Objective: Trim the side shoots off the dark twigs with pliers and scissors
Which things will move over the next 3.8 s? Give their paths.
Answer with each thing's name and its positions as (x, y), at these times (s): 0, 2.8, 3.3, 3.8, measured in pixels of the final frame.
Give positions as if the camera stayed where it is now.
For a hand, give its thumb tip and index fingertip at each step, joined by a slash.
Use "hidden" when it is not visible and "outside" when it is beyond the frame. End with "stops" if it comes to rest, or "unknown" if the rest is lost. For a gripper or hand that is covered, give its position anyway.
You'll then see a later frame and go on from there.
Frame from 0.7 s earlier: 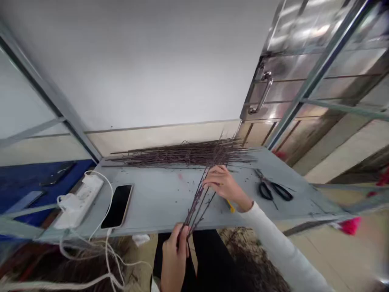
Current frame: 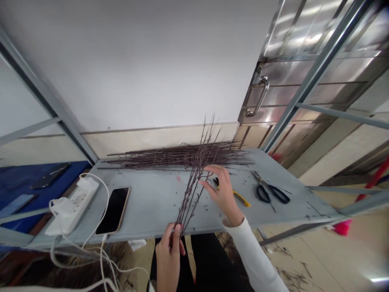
bunch of dark twigs with side shoots: (194, 182) hidden (204, 175) (214, 165)

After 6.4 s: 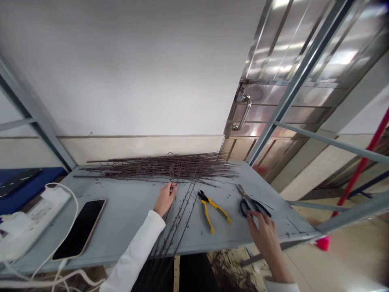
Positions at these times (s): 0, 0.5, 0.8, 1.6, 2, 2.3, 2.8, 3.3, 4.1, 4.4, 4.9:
bunch of dark twigs with side shoots: (178, 213) (180, 213) (176, 217) (171, 230) (169, 232) (179, 237) (189, 256) (182, 233) (179, 221) (175, 216) (181, 215)
dark-handled scissors: (250, 204) (252, 207) (253, 209) (197, 213) (197, 207) (197, 216) (214, 227) (219, 233) (216, 226) (208, 229) (201, 232)
left hand: (177, 188)/(177, 188) (175, 180)/(178, 184) (174, 179)/(178, 180) (171, 183)/(171, 180) (178, 198)/(180, 186) (184, 210)/(186, 195) (192, 237)/(194, 229) (186, 225)/(188, 218) (180, 220)/(182, 216) (175, 219)/(177, 215) (175, 223)/(181, 215)

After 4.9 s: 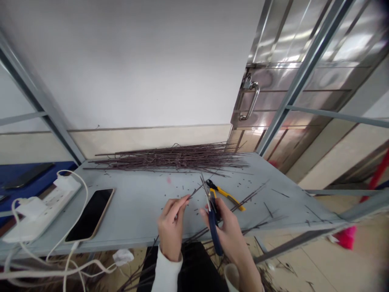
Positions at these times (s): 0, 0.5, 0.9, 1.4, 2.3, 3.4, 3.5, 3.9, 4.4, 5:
bunch of dark twigs with side shoots: (190, 197) (192, 199) (189, 204) (194, 208) (194, 201) (187, 194) (187, 193) (186, 191) (184, 193) (185, 197)
dark-handled scissors: (212, 213) (215, 219) hidden hidden hidden (299, 195) (296, 195) (282, 205) stops
yellow-handled pliers: (222, 193) (222, 193) (222, 193) (222, 193) (222, 193) (222, 193) (222, 193) (222, 193) (218, 194) (206, 195)
left hand: (184, 204)/(190, 197) (188, 206)/(192, 197) (184, 208)/(190, 210) (193, 214)/(199, 222) (191, 211)/(194, 202) (187, 203)/(187, 201) (188, 203)/(187, 200) (188, 201)/(189, 196) (184, 202)/(186, 197) (185, 204)/(189, 200)
right hand: (201, 211)/(208, 213) (205, 209)/(220, 222) (208, 210)/(221, 205) (213, 207)/(229, 194) (217, 205)/(239, 202) (272, 187)/(288, 188) (276, 186)/(291, 189) (242, 190)/(247, 191) unknown

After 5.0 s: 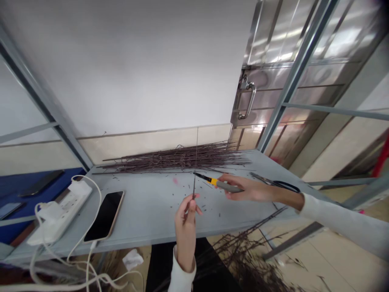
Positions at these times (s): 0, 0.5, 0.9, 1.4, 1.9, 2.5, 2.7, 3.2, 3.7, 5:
bunch of dark twigs with side shoots: (194, 193) (200, 196) (200, 198) (196, 199) (198, 200) (204, 200) (204, 201) (204, 199) (197, 197) (200, 200)
yellow-handled pliers: hidden hidden (219, 188) (214, 194) hidden (226, 197) (226, 198) hidden hidden hidden
left hand: (195, 199)/(197, 196) (201, 201)/(205, 201) (202, 202)/(206, 203) (198, 200)/(202, 203) (199, 201)/(203, 206) (205, 203)/(210, 210) (205, 204)/(210, 211) (202, 205)/(206, 207) (197, 203)/(201, 203) (199, 205)/(205, 205)
right hand: (225, 196)/(216, 188) (222, 197)/(220, 194) (225, 192)/(217, 179) (218, 204)/(218, 196) (247, 217)/(236, 215) (225, 207)/(224, 195) (227, 211)/(226, 198) (245, 227)/(236, 215) (248, 232)/(230, 224) (238, 234)/(227, 225)

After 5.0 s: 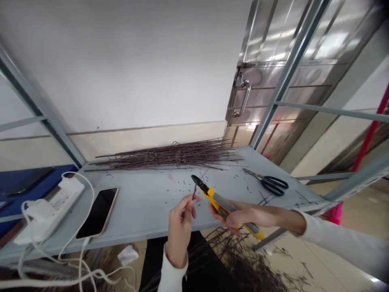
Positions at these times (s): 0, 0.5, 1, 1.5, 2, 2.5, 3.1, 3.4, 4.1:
bunch of dark twigs with side shoots: (194, 195) (193, 196) (200, 199) (200, 199) (196, 201) (194, 201) (202, 201) (199, 200) (202, 197)
yellow-handled pliers: (218, 201) (213, 190) (222, 198) (225, 202) (220, 197) (223, 200) (227, 206) (226, 205) (222, 196)
left hand: (192, 200)/(199, 199) (191, 201)/(197, 201) (195, 202)/(201, 206) (197, 203)/(202, 207) (194, 204)/(199, 208) (190, 202)/(195, 207) (199, 201)/(204, 210) (193, 202)/(199, 208) (197, 205)/(200, 200)
right hand: (229, 225)/(219, 218) (221, 206)/(220, 194) (232, 218)/(234, 208) (235, 222)/(224, 214) (232, 205)/(223, 191) unknown

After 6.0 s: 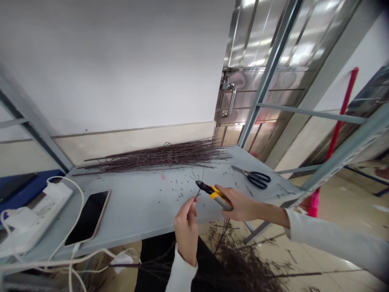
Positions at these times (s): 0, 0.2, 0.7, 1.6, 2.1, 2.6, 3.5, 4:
bunch of dark twigs with side shoots: (196, 196) (196, 197) (195, 197) (192, 196) (195, 199) (197, 203) stops
left hand: (192, 202)/(197, 200) (192, 203)/(196, 200) (195, 201)/(199, 201) (192, 200)/(196, 205) (195, 202)/(198, 210) (195, 204)/(199, 212) (197, 206)/(200, 215) (197, 210)/(199, 219)
right hand: (224, 210)/(217, 198) (225, 203)/(219, 192) (226, 191)/(221, 186) (224, 212)/(217, 203) (222, 200)/(218, 190) unknown

